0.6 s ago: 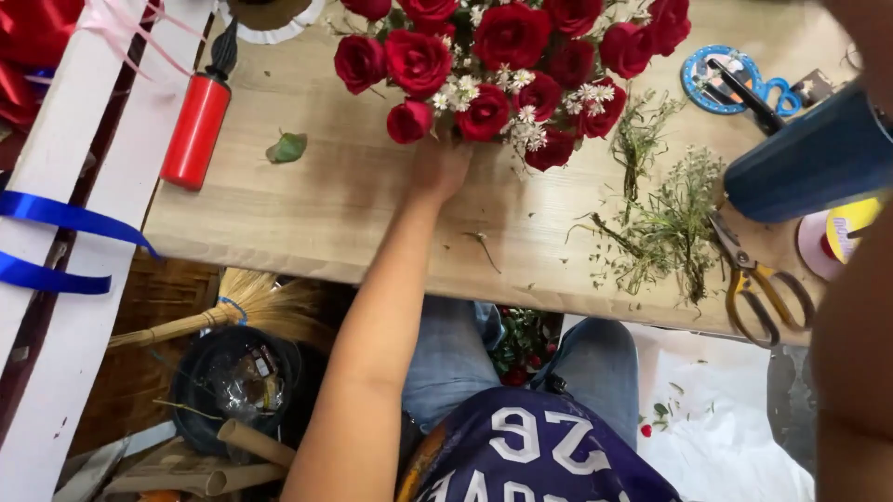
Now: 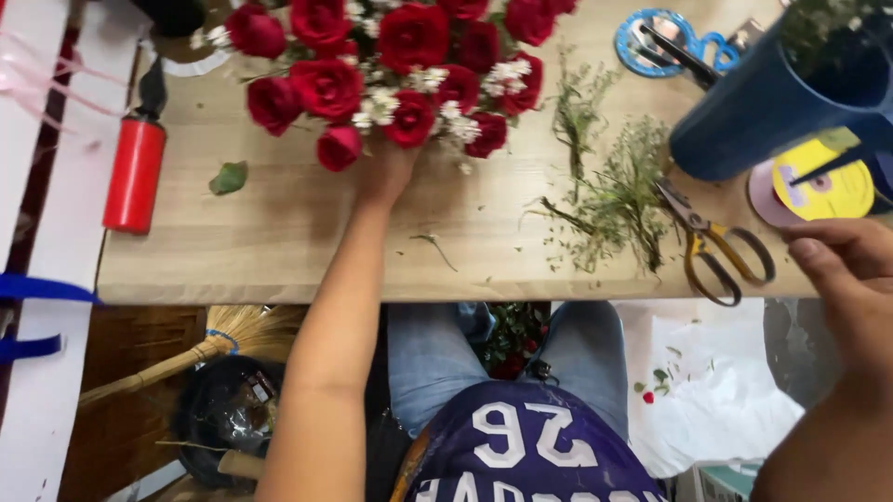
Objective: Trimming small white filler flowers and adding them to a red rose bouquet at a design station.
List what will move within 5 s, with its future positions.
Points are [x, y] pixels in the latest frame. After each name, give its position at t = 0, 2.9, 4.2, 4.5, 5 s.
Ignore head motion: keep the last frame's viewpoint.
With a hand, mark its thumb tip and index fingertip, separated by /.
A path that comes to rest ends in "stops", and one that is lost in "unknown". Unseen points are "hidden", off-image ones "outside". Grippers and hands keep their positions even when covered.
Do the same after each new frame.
sprig of small white flowers: hidden outside outside [889, 21] [876, 14]
left hand: [425, 134]/[412, 126] [669, 234]/[686, 182] outside outside/[858, 3] unknown
right hand: [797, 240]/[791, 224] outside outside outside [728, 254]/[735, 233]

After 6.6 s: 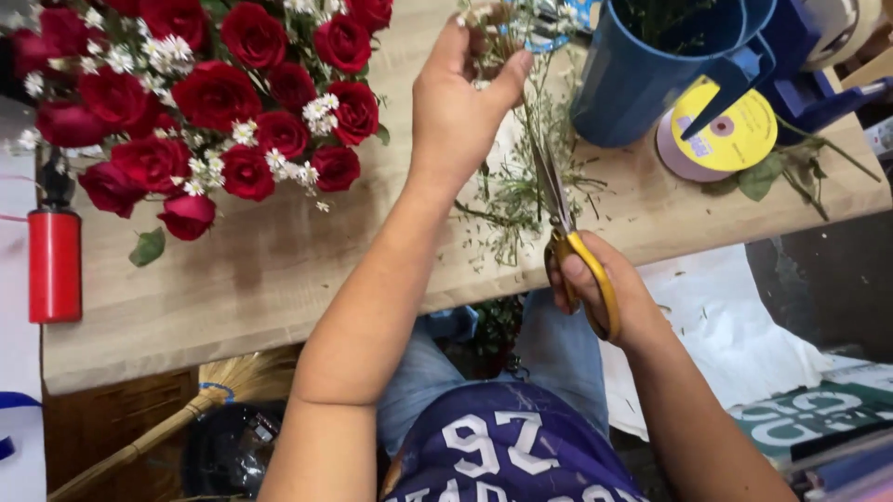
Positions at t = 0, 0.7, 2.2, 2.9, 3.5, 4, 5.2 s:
yellow-handled scissors: [564, 234] [561, 238] [543, 231] [593, 223] [562, 205] stops
sprig of small white flowers: [519, 42] [506, 54] [496, 40] [516, 69] [526, 117] [528, 118] [518, 138]
left hand: [522, 56]/[508, 30] [504, 47]/[493, 36] [493, 54]/[476, 62] [505, 60]/[504, 37] [532, 126]/[537, 91] [527, 111]/[520, 88] [527, 205]/[524, 186]
right hand: [564, 260]/[557, 275] [557, 270]/[571, 269] [530, 246]/[544, 261] [576, 243]/[612, 246] [556, 210]/[557, 213] [560, 203]/[556, 172] [519, 216]/[518, 216]

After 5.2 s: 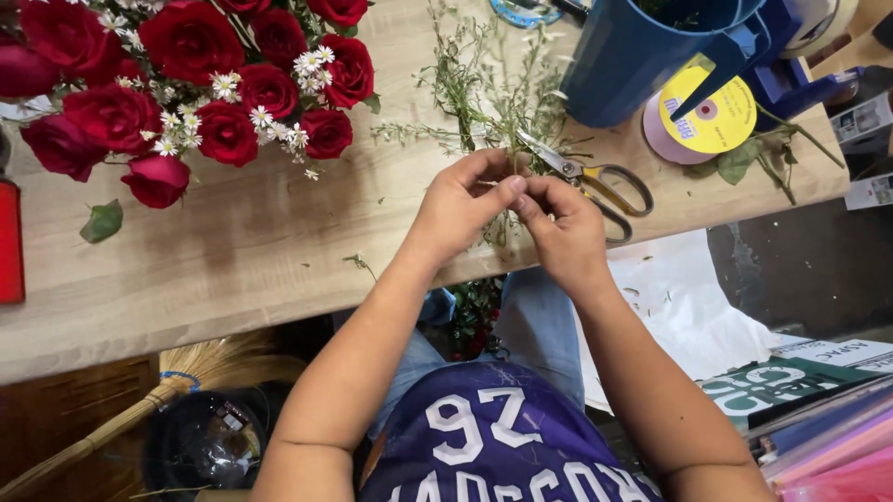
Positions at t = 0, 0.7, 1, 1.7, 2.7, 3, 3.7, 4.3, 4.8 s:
yellow-handled scissors: [582, 174] [582, 174] [582, 174] [582, 174] [572, 176] [595, 179] [607, 199] [664, 157] [657, 157]
sprig of small white flowers: [516, 112] [509, 112] [544, 102] [516, 120] [472, 114] [478, 115] [490, 116] [505, 123] [514, 130]
left hand: [524, 181]/[519, 162] [504, 172]/[501, 170] [500, 182]/[496, 183] [511, 182]/[503, 184] [443, 188]/[436, 186] [437, 189]/[434, 184] [440, 195]/[445, 180] [442, 197]/[448, 184] [445, 200]/[451, 189]
right hand: [515, 193]/[514, 192] [514, 202]/[515, 200] [517, 201]/[516, 199] [518, 205]/[523, 189] [595, 208]/[613, 187] [603, 217]/[596, 186] [598, 240]/[617, 229] [705, 196]/[736, 146] [706, 191]/[739, 157]

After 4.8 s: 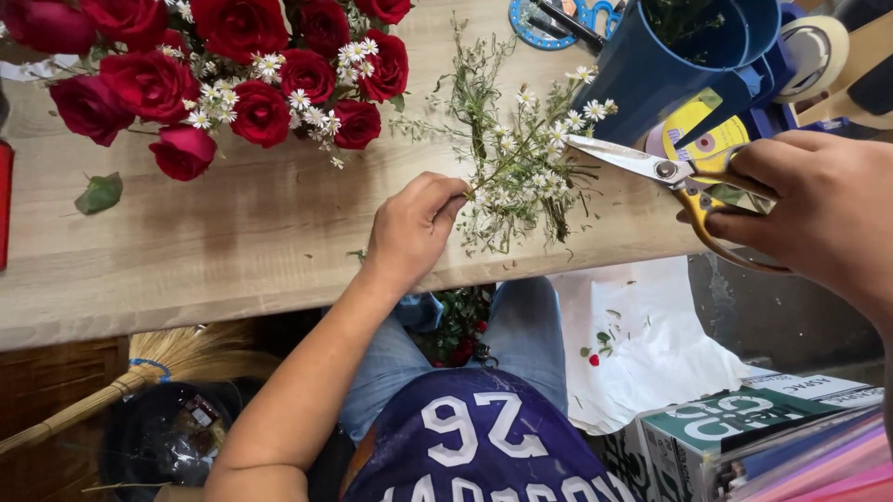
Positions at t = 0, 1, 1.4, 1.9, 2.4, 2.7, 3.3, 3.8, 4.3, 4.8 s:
yellow-handled scissors: [678, 173] [780, 152] [744, 146] [734, 146] [733, 144] [764, 145] [734, 161] [727, 157] [781, 118] [730, 175]
sprig of small white flowers: [533, 139] [536, 142] [544, 144] [543, 144] [543, 144] [538, 138] [535, 136] [535, 134] [533, 132] [550, 133]
right hand: [709, 214]/[742, 185] [760, 234]/[824, 146] [738, 217]/[804, 151] [741, 215]/[794, 164] [742, 215]/[793, 167] [752, 214]/[814, 148] [734, 227]/[796, 164] [738, 221]/[794, 170] [759, 195]/[823, 123] [730, 249]/[801, 175]

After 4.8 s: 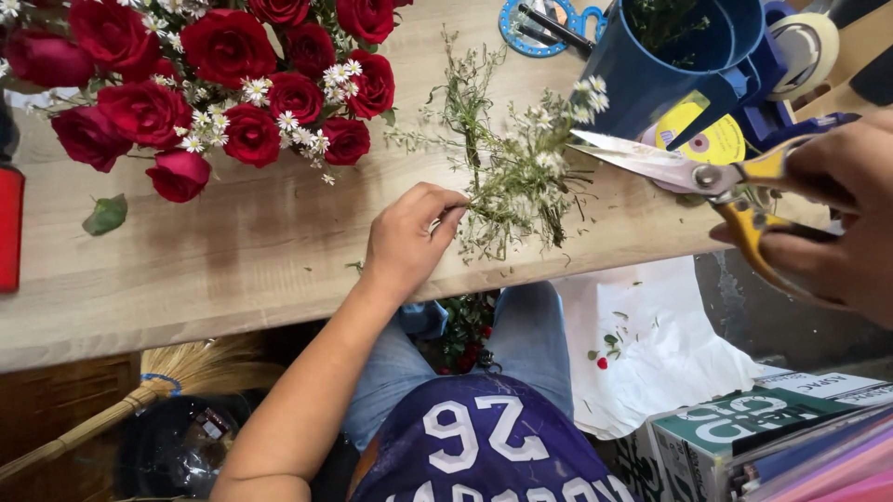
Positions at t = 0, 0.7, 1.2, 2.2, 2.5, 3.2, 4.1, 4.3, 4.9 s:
yellow-handled scissors: [717, 179] [553, 253] [547, 242] [546, 241] [537, 257] [573, 247] [577, 230] [580, 230] [561, 245]
sprig of small white flowers: [539, 142] [517, 132] [517, 128] [519, 131] [514, 128] [515, 125] [517, 125] [516, 124] [509, 123]
right hand: [722, 252]/[790, 176] [554, 295]/[543, 294] [545, 274]/[531, 285] [538, 273]/[531, 285] [517, 294]/[538, 289] [551, 275]/[569, 269] [551, 250]/[589, 252] [551, 249]/[589, 257] [541, 266]/[566, 252]

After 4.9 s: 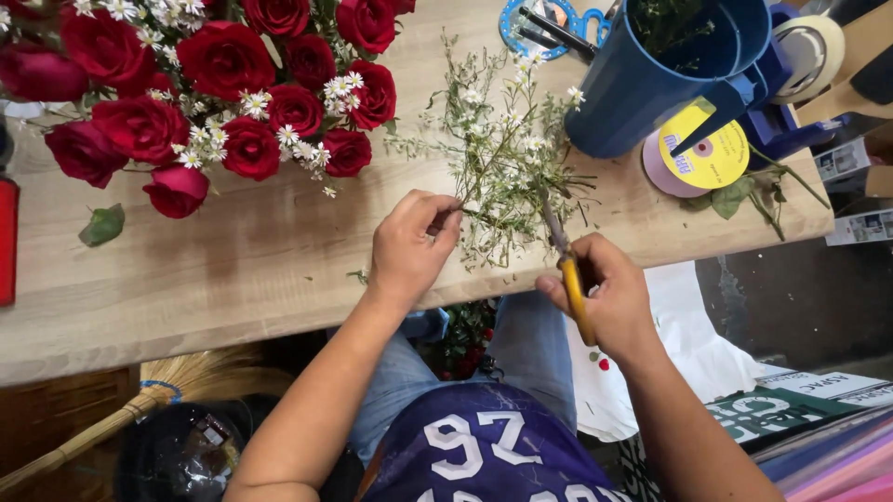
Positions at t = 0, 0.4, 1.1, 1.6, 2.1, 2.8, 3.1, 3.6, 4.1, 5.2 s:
yellow-handled scissors: [565, 254] [575, 250] [562, 251] [556, 247] [555, 246] [576, 253] [600, 252] [591, 236] [572, 241] [583, 238]
sprig of small white flowers: [511, 131] [511, 134] [509, 124] [510, 127] [510, 130] [485, 115] [480, 121] [495, 121] [501, 122] [496, 130]
right hand: [545, 276]/[569, 261] [551, 269]/[574, 251] [538, 278]/[555, 272] [534, 273]/[551, 269] [530, 270]/[549, 267] [558, 273]/[563, 282] [583, 278]/[592, 274] [580, 264]/[594, 283] [572, 263]/[558, 277] [564, 256]/[572, 278]

